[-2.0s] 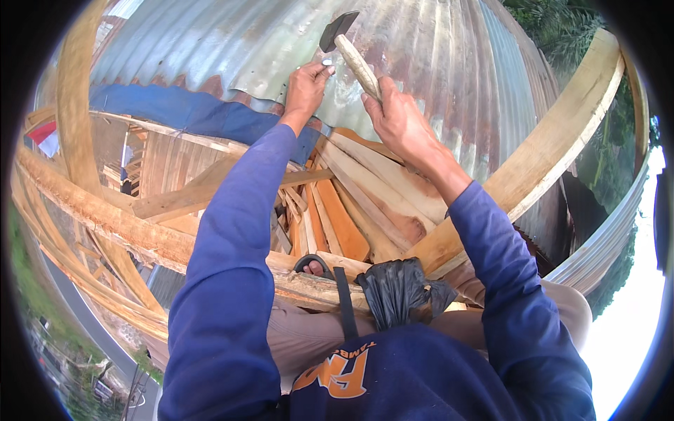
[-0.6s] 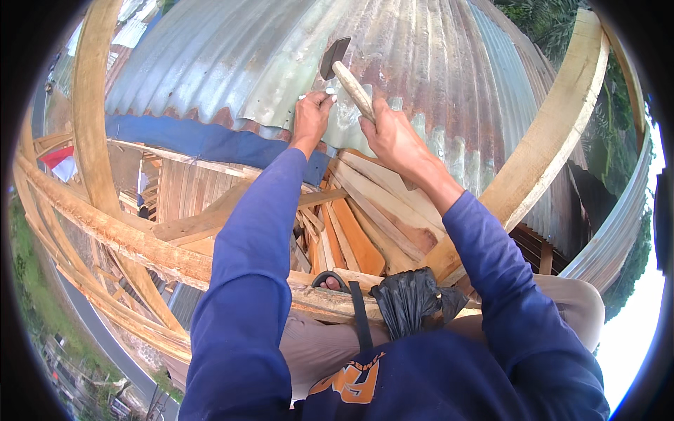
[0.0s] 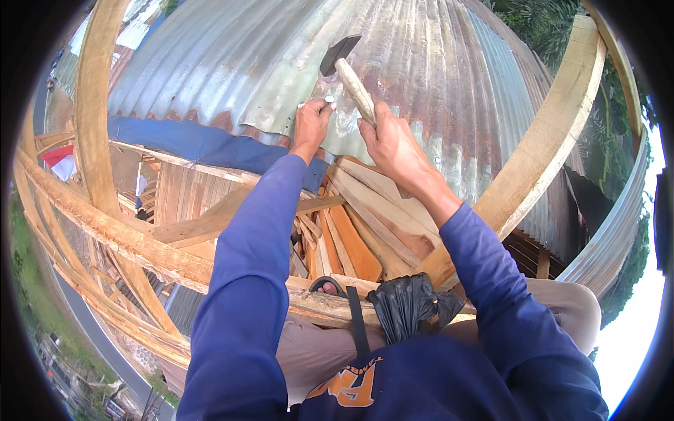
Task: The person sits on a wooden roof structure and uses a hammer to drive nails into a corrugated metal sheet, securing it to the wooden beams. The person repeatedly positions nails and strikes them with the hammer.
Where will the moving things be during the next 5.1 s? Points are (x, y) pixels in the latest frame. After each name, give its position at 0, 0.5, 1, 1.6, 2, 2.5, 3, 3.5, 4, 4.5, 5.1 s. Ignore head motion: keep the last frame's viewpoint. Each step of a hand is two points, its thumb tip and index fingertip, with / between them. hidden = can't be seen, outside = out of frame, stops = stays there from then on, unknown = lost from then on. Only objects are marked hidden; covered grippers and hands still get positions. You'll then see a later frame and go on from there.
hammer with wooden handle: (355, 86) (355, 101) (358, 90) (350, 100) (349, 100) (389, 52) (361, 103) (367, 96) (356, 111) (432, 90) (441, 79)
roofing nail with round silver head: (333, 106) (334, 95) (330, 98) (328, 98) (326, 96) (334, 95) (336, 98) (335, 100) (317, 95) (317, 96) (315, 105)
right hand: (365, 110)/(379, 112) (362, 122)/(379, 122) (364, 130)/(378, 130) (363, 134)/(372, 133) (362, 135)/(373, 134) (373, 97)/(388, 102) (371, 120)/(384, 122) (367, 129)/(380, 129) (358, 144)/(368, 144) (429, 85)/(420, 93) (443, 75)/(433, 78)

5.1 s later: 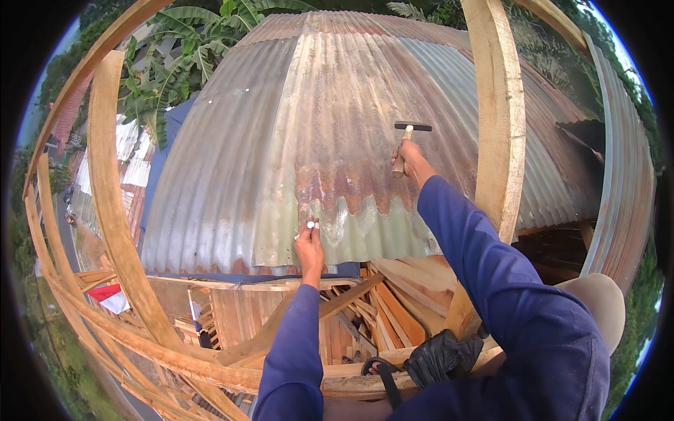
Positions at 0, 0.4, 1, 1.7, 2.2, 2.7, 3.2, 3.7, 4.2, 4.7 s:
hammer with wooden handle: (405, 142) (420, 137) (391, 144) (399, 133) (384, 126) (361, 149) (389, 142) (343, 182) (324, 203) (302, 192)
roofing nail with round silver head: (311, 225) (323, 218) (315, 221) (315, 223) (314, 224) (311, 222) (319, 223) (306, 218) stops
roofing nail with round silver head: (296, 238) (308, 229) (301, 235) (301, 235) (299, 238) (295, 236) (302, 235) hidden hidden hidden
right hand: (405, 138)/(399, 145) (400, 137)/(397, 146) (393, 138)/(390, 147) (384, 135)/(381, 142) (376, 127)/(378, 135) (359, 155)/(361, 162) (382, 140)/(383, 148) (343, 193)/(350, 204) (328, 221)/(341, 218) (303, 215)/(311, 206)

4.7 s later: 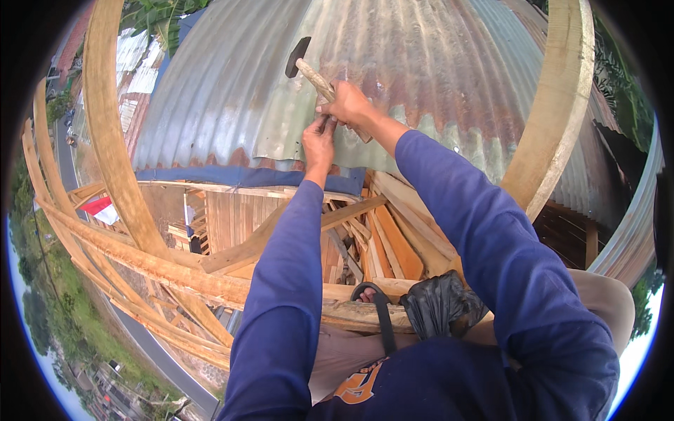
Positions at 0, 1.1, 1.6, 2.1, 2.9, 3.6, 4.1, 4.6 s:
hammer with wooden handle: (322, 86) (347, 111) (334, 85) (350, 122) (342, 94) (356, 111) (365, 116) (360, 131)
left hand: (332, 118)/(334, 118) (337, 116)/(335, 118) (335, 117)/(333, 118) (339, 117)/(336, 117) (340, 118)/(337, 117) (330, 125)/(333, 113) (332, 121)/(335, 109) (325, 122)/(320, 110)
right hand: (319, 110)/(330, 103) (365, 136)/(378, 131) (359, 127)/(373, 122) (364, 134)/(378, 131) (360, 126)/(376, 123) (361, 140)/(375, 140) (368, 137)/(381, 139) (367, 153)/(378, 151)

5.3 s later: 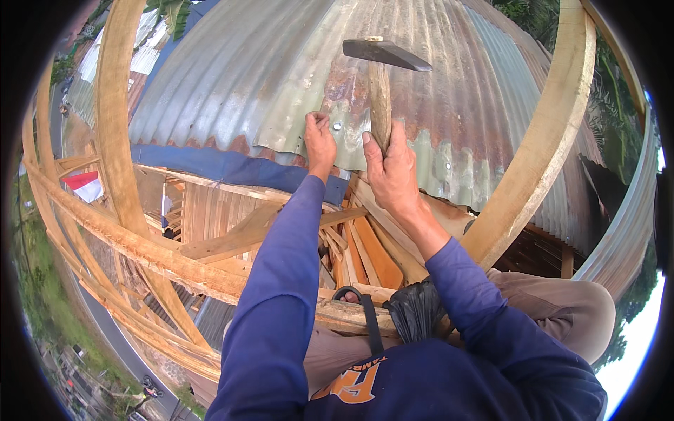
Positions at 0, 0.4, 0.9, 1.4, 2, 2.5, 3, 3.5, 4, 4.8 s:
hammer with wooden handle: (380, 103) (378, 124) (386, 137) (397, 132) (394, 130) (395, 132) (398, 135) (386, 140) (389, 151) (405, 140)
roofing nail with round silver head: hidden hidden hidden (215, 307) hidden hidden hidden hidden hidden (306, 109)
left hand: (323, 123)/(323, 116) (324, 114)/(329, 108) (314, 115)/(319, 111) (205, 306)/(201, 298) (330, 149)/(328, 143) (315, 126)/(326, 112) (307, 128)/(330, 108) (303, 160)/(321, 152) (181, 304)/(180, 297) (337, 118)/(325, 110)
right hand: (367, 137)/(377, 132) (371, 148)/(380, 152) (387, 151)/(397, 155) (397, 137)/(402, 144) (392, 131)/(401, 140) (394, 135)/(402, 144) (393, 137)/(401, 148) (384, 148)/(396, 155) (384, 145)/(379, 156) (400, 137)/(391, 148)

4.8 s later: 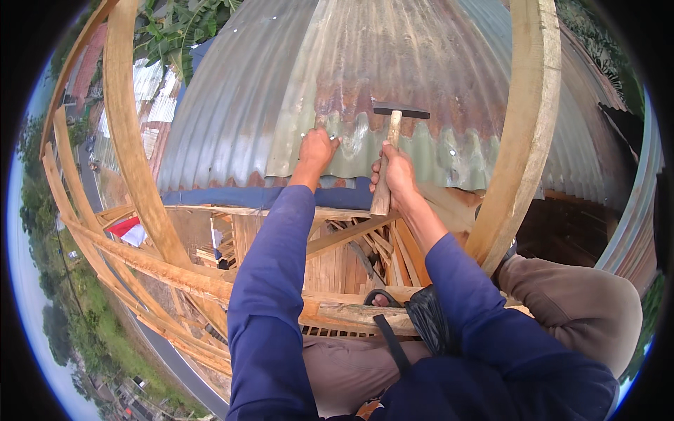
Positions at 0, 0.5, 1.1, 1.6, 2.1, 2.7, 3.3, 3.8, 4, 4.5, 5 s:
hammer with wooden handle: (392, 142) (385, 152) (377, 158) (376, 162) (373, 162) (367, 127) (355, 194) (364, 158) (351, 104) (311, 130) (318, 116)
roofing nail with round silver head: (303, 135) (282, 141) (258, 149) (275, 154) (278, 158) (277, 157) hidden hidden hidden (275, 138) (330, 163)
left hand: (333, 136)/(321, 131) (338, 132)/(329, 126) (295, 140)/(272, 139) (303, 179)/(299, 146) (289, 171)/(290, 152) (287, 167)/(287, 152) (291, 164)/(292, 159) (289, 159)/(291, 156) (289, 157)/(291, 156) (293, 153)/(293, 155) (346, 183)/(340, 157)
right hand: (386, 140)/(381, 153) (382, 156)/(381, 168) (371, 173)/(379, 179) (371, 179)/(378, 183) (368, 180)/(375, 182) (365, 151)/(375, 152) (369, 218)/(379, 212) (368, 188)/(382, 187) (351, 136)/(366, 123) (335, 155)/(333, 137) (340, 147)/(340, 124)

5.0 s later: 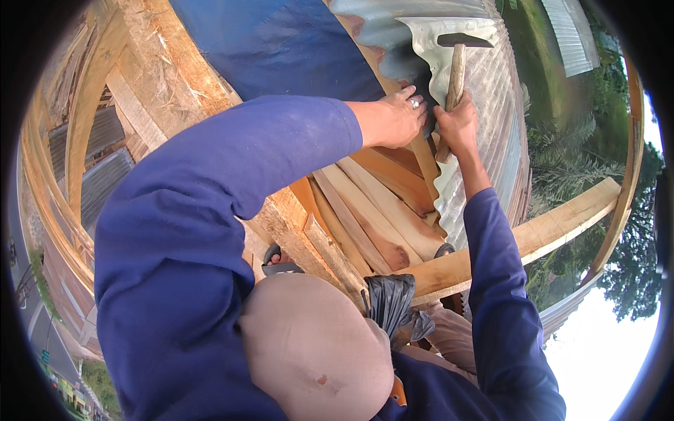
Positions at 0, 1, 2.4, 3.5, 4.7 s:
hammer with wooden handle: (457, 78) (449, 76) (440, 86) (453, 160) (441, 141)
roofing nail with round silver head: (415, 103) (418, 107) hidden (384, 43) (378, 45)
left hand: (407, 129)/(425, 111) (391, 142)/(422, 119) (399, 109)/(383, 121) (399, 70)/(402, 47) (390, 70)/(399, 46)
right hand: (436, 107)/(453, 99) (434, 105)/(451, 98) (421, 105)/(436, 99) (458, 154)/(445, 155) (444, 135)/(430, 137)

